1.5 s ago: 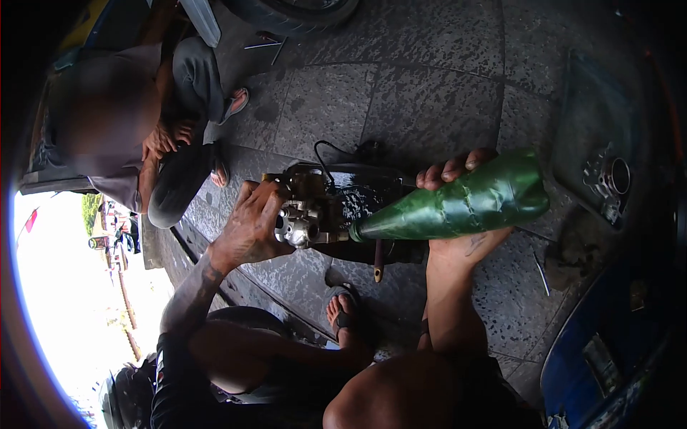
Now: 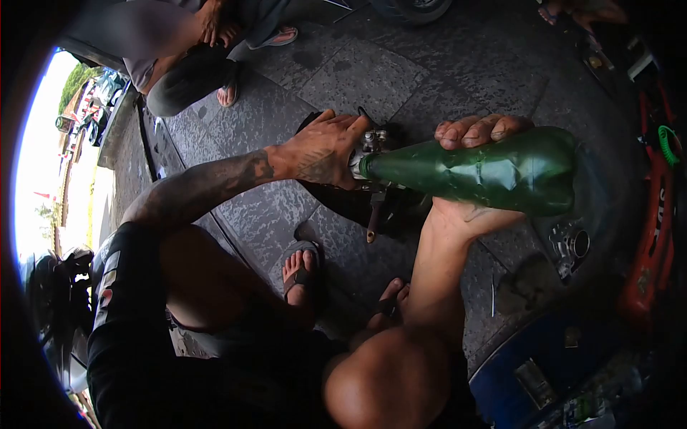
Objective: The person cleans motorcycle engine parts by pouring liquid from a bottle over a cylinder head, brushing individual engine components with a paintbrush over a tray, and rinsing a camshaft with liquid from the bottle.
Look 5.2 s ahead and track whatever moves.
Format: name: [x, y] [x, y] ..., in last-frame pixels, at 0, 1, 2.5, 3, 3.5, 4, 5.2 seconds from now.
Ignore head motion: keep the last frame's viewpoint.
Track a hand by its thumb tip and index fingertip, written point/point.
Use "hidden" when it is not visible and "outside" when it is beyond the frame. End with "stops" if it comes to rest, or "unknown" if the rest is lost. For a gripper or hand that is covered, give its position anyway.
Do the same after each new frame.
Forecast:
green plastic bottle: [478, 172] [470, 223] [468, 222] [463, 227] [468, 230] [463, 229] [455, 213]
silver engine cylinder head: [360, 156] [355, 165] [344, 158] [348, 159] [350, 158] [348, 160] [340, 166]
left hand: [355, 175]/[362, 132] [370, 172]/[354, 129] [363, 166]/[344, 123] [364, 162]/[346, 120] [365, 160]/[351, 120] [368, 159]/[343, 123] [354, 146]/[345, 149]
right hand: [566, 185]/[505, 124] [571, 243]/[504, 185] [558, 224]/[492, 193] [552, 246]/[498, 193] [560, 232]/[493, 200] [550, 233]/[481, 198] [541, 226]/[480, 182]

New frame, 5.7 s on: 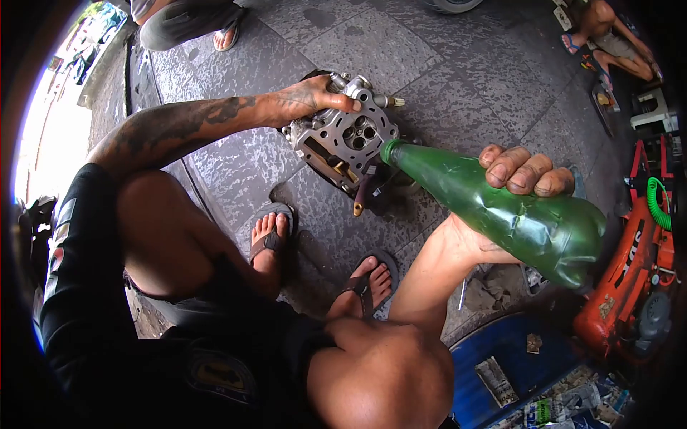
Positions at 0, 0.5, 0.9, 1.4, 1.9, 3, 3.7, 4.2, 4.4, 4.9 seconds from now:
green plastic bottle: [502, 211] [497, 216] [492, 213] [494, 222] [508, 239] [463, 186] [446, 201] [444, 208] [447, 215] [446, 215]
left hand: [363, 108]/[351, 101] [358, 109]/[344, 99] [360, 118]/[350, 97] [361, 111]/[351, 101] [354, 101]/[358, 105] [356, 137]/[347, 92] [368, 126]/[360, 112] [364, 120]/[367, 107] [374, 134]/[369, 109] [373, 133]/[351, 96]
right hand: [577, 244]/[546, 189] [579, 243]/[540, 188] [578, 233]/[528, 184] [573, 257]/[530, 199] [580, 289]/[557, 223] [524, 203]/[508, 170] [525, 215]/[481, 170] [521, 216]/[471, 189] [518, 230]/[473, 198] [517, 232]/[470, 198]

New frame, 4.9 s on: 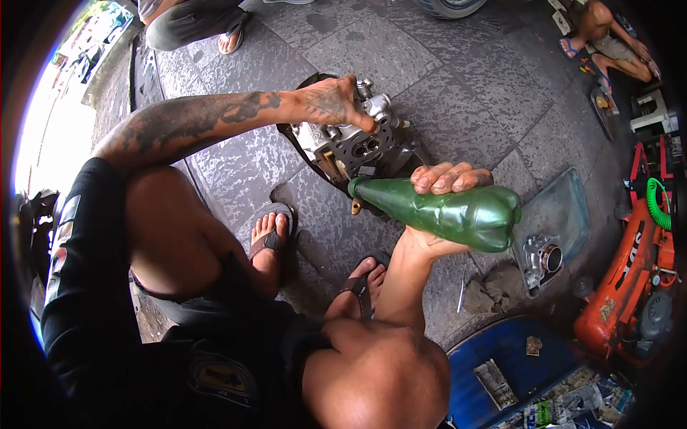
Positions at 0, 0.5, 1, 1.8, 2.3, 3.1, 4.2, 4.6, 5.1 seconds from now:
green plastic bottle: [442, 209] [493, 175] [451, 81] [473, 133] [462, 140] [467, 142] stops
silver engine cylinder head: [346, 133] [345, 129] [337, 118] [316, 96] [310, 96] [311, 107] [290, 108] [301, 107] [325, 112]
left hand: [372, 132]/[352, 97] [362, 134]/[349, 91] [352, 121]/[339, 82] [332, 101]/[317, 77] [324, 101]/[306, 79] [320, 114]/[312, 79] [276, 143]/[295, 82] [286, 120]/[296, 70] [294, 130]/[325, 136]
right hand: [513, 224]/[465, 190] [537, 226]/[529, 170] [459, 39]/[455, 71] [446, 137]/[458, 140] [435, 143]/[457, 144] [343, 132]/[355, 68] [300, 143]/[291, 49] [325, 138]/[319, 56] [329, 134]/[354, 58]

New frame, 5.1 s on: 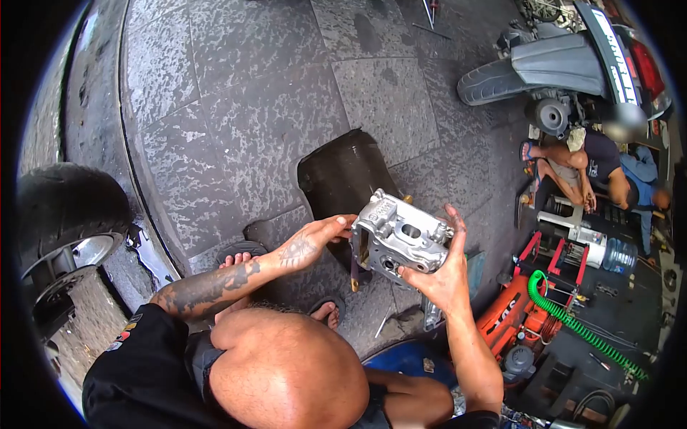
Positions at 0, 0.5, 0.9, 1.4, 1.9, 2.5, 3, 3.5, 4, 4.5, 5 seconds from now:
silver engine cylinder head: [400, 238] [406, 244] [474, 257] [549, 273] [508, 343] [477, 364] [511, 326] [489, 301] [485, 286] [469, 287] [466, 294]
small metal fitting on a hose: hidden hidden hidden hidden hidden [532, 254] [540, 260] [483, 274] [472, 265] [456, 273] [457, 279]
left hand: [344, 219]/[356, 219] [315, 208]/[334, 227] [330, 174]/[379, 208] [404, 200]/[412, 221] [483, 190]/[482, 204] [532, 264]/[527, 262] [547, 271]/[537, 262] [491, 273]/[483, 270] [477, 262]/[469, 265] [463, 267]/[453, 270] [460, 277]/[456, 275]
right hand: [404, 270]/[450, 207] [406, 276]/[455, 214] [455, 293]/[526, 235] [533, 310]/[618, 262] [482, 384]/[559, 335] [468, 383]/[510, 345] [506, 343]/[531, 317] [485, 314]/[503, 295] [484, 300]/[497, 280] [468, 300]/[474, 280] [460, 308]/[476, 284]

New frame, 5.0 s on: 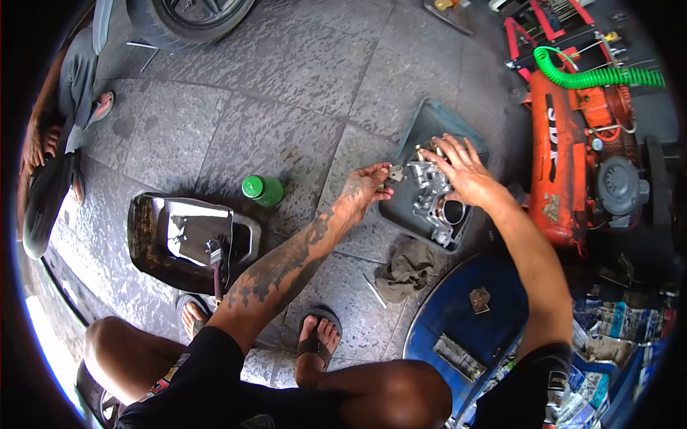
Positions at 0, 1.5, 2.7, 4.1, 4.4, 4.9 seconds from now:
silver engine cylinder head: [433, 177] [439, 161] [240, 114] [178, 154] stops
small metal fitting on a hose: [394, 173] [401, 127] [145, 194] [153, 277] [156, 277] [163, 255]
purple-handled paintbrush: [217, 270] [217, 270] [217, 270] [217, 270] [217, 270] [206, 256]
left hand: [389, 168]/[392, 167] [398, 131]/[405, 119] [142, 203]/[150, 174] [147, 262]/[159, 257] [148, 264]/[159, 258] [145, 243]/[164, 235]
right hand: [450, 198]/[426, 152] [462, 142]/[488, 147] [242, 102]/[234, 61] [124, 174]/[118, 159] [217, 290]/[192, 283] [194, 271]/[187, 262]

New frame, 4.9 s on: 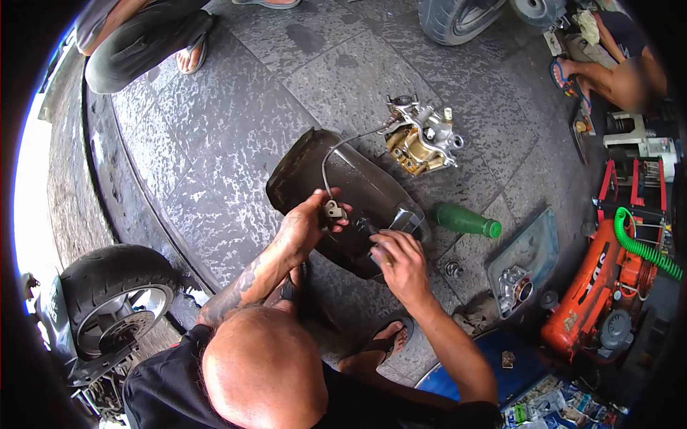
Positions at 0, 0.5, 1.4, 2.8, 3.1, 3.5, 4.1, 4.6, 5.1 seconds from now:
small metal fitting on a hose: [333, 212] [339, 212] [335, 207] [334, 207] [335, 210] [342, 221] [344, 223] [330, 209] [338, 206]
purple-handled paintbrush: [376, 238] [358, 243] [373, 239] [372, 239] [373, 240] [371, 226] [382, 217] [375, 232] [370, 227]
left hand: [319, 188]/[342, 191] [325, 194]/[342, 201] [311, 185]/[337, 201] [323, 187]/[342, 184] [322, 190]/[343, 187] [332, 200]/[348, 206] [332, 197]/[350, 205] [317, 190]/[335, 190] [325, 189]/[344, 193]
right hand: [377, 253]/[376, 241] [355, 249]/[355, 239] [365, 237]/[366, 232] [365, 235]/[366, 230] [365, 239]/[365, 234] [366, 229]/[369, 219] [382, 219]/[379, 213] [370, 230]/[371, 229] [366, 225]/[366, 220]

